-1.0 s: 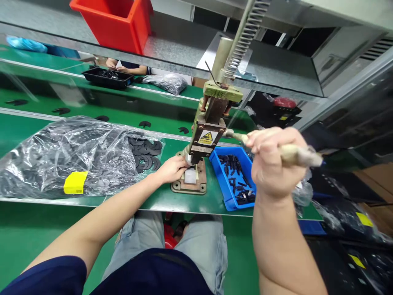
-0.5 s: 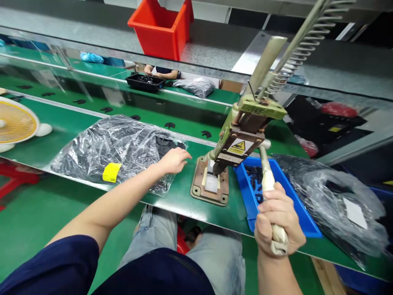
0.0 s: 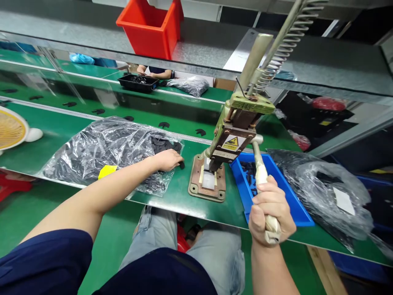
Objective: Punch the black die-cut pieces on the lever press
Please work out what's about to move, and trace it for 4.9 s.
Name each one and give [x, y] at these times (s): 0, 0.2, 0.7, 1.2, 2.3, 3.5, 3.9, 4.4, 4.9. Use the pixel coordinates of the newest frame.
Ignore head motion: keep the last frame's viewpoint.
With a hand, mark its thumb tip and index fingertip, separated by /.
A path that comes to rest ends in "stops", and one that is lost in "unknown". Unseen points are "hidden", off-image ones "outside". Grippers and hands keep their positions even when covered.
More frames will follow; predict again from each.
flat black notched disc: [181, 163] [180, 161] [189, 167] [201, 172] [207, 176] stops
flat black notched disc: hidden hidden hidden hidden hidden [171, 164] [174, 166] [180, 168] [193, 166]
left hand: [179, 164]/[182, 162] [180, 162]/[181, 162] [187, 169]/[189, 166] [204, 166]/[198, 167] [212, 170]/[208, 170] [169, 168]/[168, 161] [175, 172]/[174, 164] [180, 172]/[177, 170] [198, 166]/[189, 166]

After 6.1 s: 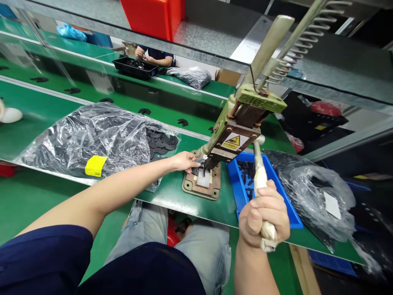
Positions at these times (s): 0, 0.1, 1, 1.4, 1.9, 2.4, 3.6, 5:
tape-wrapped press lever: [262, 180] [261, 181] [343, 156] stops
narrow black die-cut strip: [204, 170] [204, 170] [199, 184] [206, 191] [214, 198] [211, 195] [232, 189] hidden
flat black notched disc: [203, 175] [203, 175] [191, 189] [202, 188] [204, 197] [200, 193] [225, 191] hidden
flat black notched disc: [196, 169] [197, 169] [189, 186] [202, 183] [207, 193] [199, 189] [225, 188] hidden
left hand: [203, 167]/[194, 165] [203, 167]/[194, 165] [195, 180]/[185, 180] [202, 189]/[188, 191] [206, 188]/[206, 183] [210, 212]/[207, 193] [184, 189]/[184, 188] unknown
right hand: [255, 208]/[254, 216] [255, 209]/[254, 215] [201, 191]/[202, 183] [204, 195]/[203, 191] [214, 200]/[214, 196] [211, 202]/[210, 197] [238, 187]/[233, 185] [241, 196]/[244, 191]

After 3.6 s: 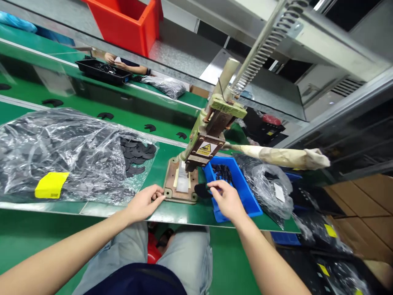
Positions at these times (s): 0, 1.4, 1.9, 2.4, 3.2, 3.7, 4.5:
narrow black die-cut strip: hidden hidden hidden hidden [207, 203] [182, 214] [182, 173]
right hand: [212, 187]/[208, 185] [216, 195]/[218, 190] unknown

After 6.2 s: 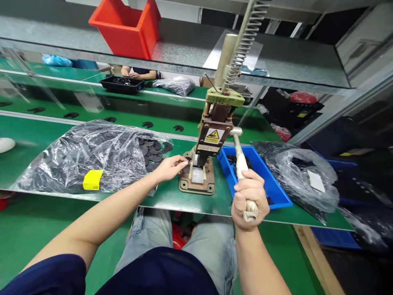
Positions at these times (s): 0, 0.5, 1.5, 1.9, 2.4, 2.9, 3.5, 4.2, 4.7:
tape-wrapped press lever: [242, 166] [243, 167] [242, 166] [242, 166] [243, 166] [242, 166] [239, 165] [239, 164] [272, 137]
flat black notched disc: [185, 165] [194, 166] [193, 170] stops
flat black notched disc: hidden hidden hidden hidden [171, 144] [177, 163] [185, 162] [191, 167] [192, 168]
left hand: [187, 163]/[188, 163] [199, 164]/[191, 165] [200, 166]/[196, 165] [171, 147]/[173, 147] [167, 147]/[170, 145] [174, 164]/[179, 163] [190, 163]/[184, 164] [196, 164]/[192, 164] [196, 164]/[193, 165]
right hand: [237, 192]/[238, 198] [237, 193]/[238, 198] [238, 193]/[237, 196] [237, 191]/[239, 197] [239, 191]/[239, 197] [238, 191]/[239, 196] [239, 191]/[239, 196] [240, 190]/[240, 196] [278, 149]/[297, 116]

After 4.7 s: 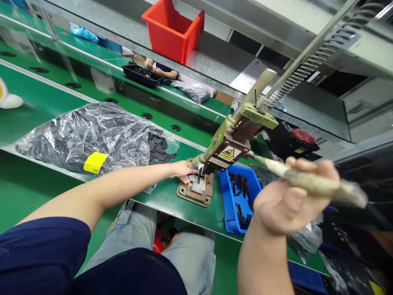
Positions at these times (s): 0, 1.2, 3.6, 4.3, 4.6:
tape-wrapped press lever: [295, 175] [305, 171] stops
narrow black die-cut strip: [199, 176] [200, 198] hidden hidden hidden
flat black notched disc: [195, 179] [195, 198] hidden hidden hidden
flat black notched disc: [194, 176] [196, 195] hidden hidden hidden
left hand: [199, 173]/[195, 173] [197, 187]/[190, 184] unknown
right hand: [303, 190]/[324, 165] [200, 202]/[198, 197] [238, 197]/[241, 192] [240, 199]/[242, 195] [260, 205]/[256, 202]

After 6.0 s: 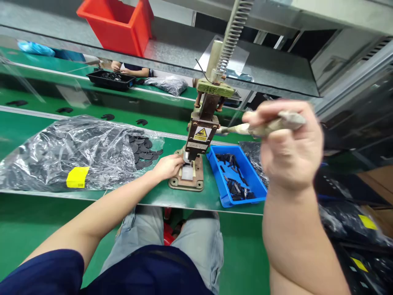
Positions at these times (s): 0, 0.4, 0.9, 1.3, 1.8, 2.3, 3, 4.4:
tape-wrapped press lever: [258, 129] [230, 158] [226, 161] stops
flat black notched disc: hidden hidden [158, 149] [166, 146] [179, 156] [185, 164] stops
left hand: [181, 164]/[184, 164] [183, 164]/[187, 165] [159, 154]/[160, 147] [168, 150]/[165, 149] [182, 158]/[175, 157] [189, 162]/[182, 161] [178, 151]/[178, 151] [187, 160]/[182, 162]
right hand: [285, 131]/[284, 105] [227, 185]/[227, 182] [222, 188]/[222, 193] [221, 189]/[222, 192] [221, 189]/[222, 193] [221, 190]/[222, 193] [219, 189]/[223, 189] [221, 183]/[221, 187]

